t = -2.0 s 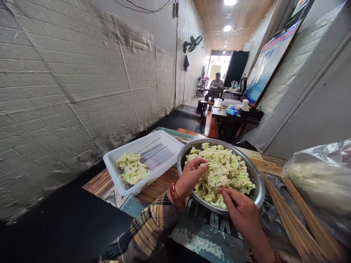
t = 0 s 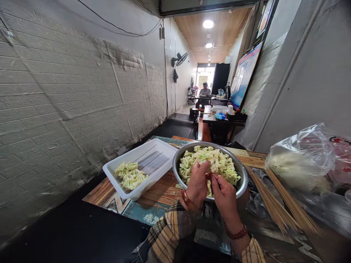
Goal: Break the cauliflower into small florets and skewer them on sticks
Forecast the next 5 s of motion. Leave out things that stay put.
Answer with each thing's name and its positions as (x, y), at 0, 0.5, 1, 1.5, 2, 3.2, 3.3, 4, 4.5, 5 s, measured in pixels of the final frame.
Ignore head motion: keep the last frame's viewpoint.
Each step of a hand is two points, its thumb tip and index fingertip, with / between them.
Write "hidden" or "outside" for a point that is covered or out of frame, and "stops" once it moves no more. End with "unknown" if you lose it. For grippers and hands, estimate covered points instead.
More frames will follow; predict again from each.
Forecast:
left hand: (210, 162)/(209, 160) (213, 161)/(213, 161) (217, 163)/(218, 163) (214, 161)/(213, 158) (213, 161)/(213, 159) (212, 163)/(212, 161) (212, 163)/(212, 161) (200, 155)/(201, 151) (204, 156)/(205, 158) (210, 159)/(209, 161)
right hand: (212, 178)/(207, 178) (215, 178)/(211, 186) (218, 179)/(215, 188) (216, 178)/(212, 186) stops

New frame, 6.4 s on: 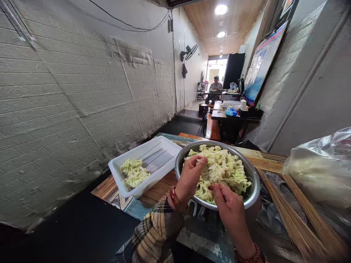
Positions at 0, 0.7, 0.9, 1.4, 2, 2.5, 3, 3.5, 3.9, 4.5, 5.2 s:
bamboo skewer loaded with cauliflower florets: (214, 173) (219, 175) (217, 174) (224, 173) (227, 172) (227, 174) (221, 175) (218, 177) stops
small cauliflower floret: hidden hidden hidden hidden hidden (204, 163) (200, 161) (197, 160) (199, 164) (200, 164) (201, 160)
left hand: (207, 158)/(208, 163) (214, 164)/(212, 169) (211, 163)/(210, 168) (208, 159)/(210, 158) (207, 175)/(208, 175) (205, 161)/(203, 163) (200, 158)/(199, 160) (198, 157)/(197, 159) (199, 159)/(199, 161) (199, 157)/(201, 161) (204, 163)/(204, 157)
right hand: (215, 187)/(209, 193) (217, 187)/(214, 197) (216, 187)/(214, 198) (227, 187)/(222, 191) (232, 185)/(226, 190) (229, 187)/(224, 193) (226, 189)/(223, 195) (223, 190)/(225, 200) stops

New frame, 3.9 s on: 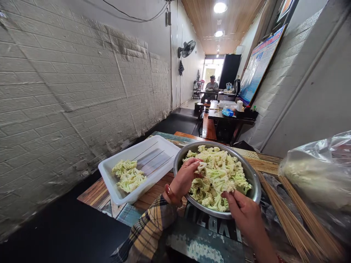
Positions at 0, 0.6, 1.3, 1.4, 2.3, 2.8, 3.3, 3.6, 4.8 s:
left hand: (201, 162)/(201, 165) (202, 161)/(203, 164) (206, 167)/(206, 159) (206, 167)/(205, 159) (203, 163)/(204, 162) (202, 161)/(201, 166) (204, 165)/(208, 162) (206, 166)/(205, 166) (205, 167)/(203, 158)

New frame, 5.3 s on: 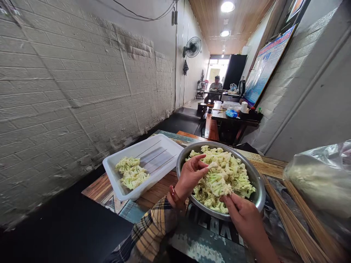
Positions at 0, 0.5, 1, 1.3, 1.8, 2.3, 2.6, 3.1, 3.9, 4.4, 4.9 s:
bamboo skewer loaded with cauliflower florets: (219, 184) (220, 185) (221, 183) (220, 183) (221, 182) (220, 183) (221, 184) (221, 181) (217, 182) (224, 173) (199, 194)
left hand: (210, 169)/(207, 156) (213, 173)/(210, 160) (211, 166)/(213, 167) (212, 168)/(213, 174) (212, 170)/(212, 169) (213, 170)/(211, 171) (213, 172)/(211, 173) (208, 164)/(213, 166) (211, 170)/(207, 174) (202, 158)/(205, 159) (190, 191)/(192, 184)
right hand: (224, 197)/(230, 212) (225, 197)/(231, 213) (227, 196)/(227, 208) (226, 196)/(225, 206) (225, 196)/(229, 210) (226, 197)/(229, 210) (226, 197)/(229, 210) (228, 196)/(225, 205) (224, 197)/(220, 199) (232, 188)/(226, 193) (200, 189)/(194, 193)

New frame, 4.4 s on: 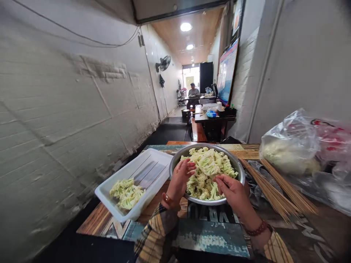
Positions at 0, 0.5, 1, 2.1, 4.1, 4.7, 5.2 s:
bamboo skewer loaded with cauliflower florets: (208, 168) (189, 192) (149, 199) (136, 191) (131, 199) (135, 203) (128, 198)
left hand: (188, 161)/(192, 161) (181, 190)/(184, 185) (154, 203)/(155, 198) (128, 195)/(138, 181) (134, 188)/(132, 177) (144, 198)/(140, 185) (147, 178)/(145, 167)
right hand: (216, 178)/(214, 185) (189, 187)/(187, 192) (159, 216)/(160, 212) (162, 202)/(157, 207) (163, 202)/(161, 207) (163, 199)/(160, 206) (162, 196)/(157, 203)

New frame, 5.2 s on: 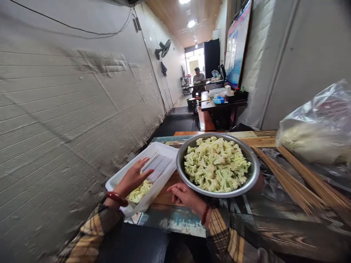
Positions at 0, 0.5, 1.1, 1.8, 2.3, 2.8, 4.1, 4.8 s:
bare bamboo skewer: hidden hidden hidden hidden (290, 164) hidden (231, 191) (242, 166)
left hand: (154, 170)/(151, 159) (214, 173)/(215, 162) (226, 184)/(224, 173) (225, 182)/(223, 172) (225, 184)/(223, 174) (221, 179)/(223, 172) (219, 183)/(219, 188) (220, 161)/(219, 161)
right hand: (169, 187)/(166, 193) (236, 204)/(227, 209) unknown

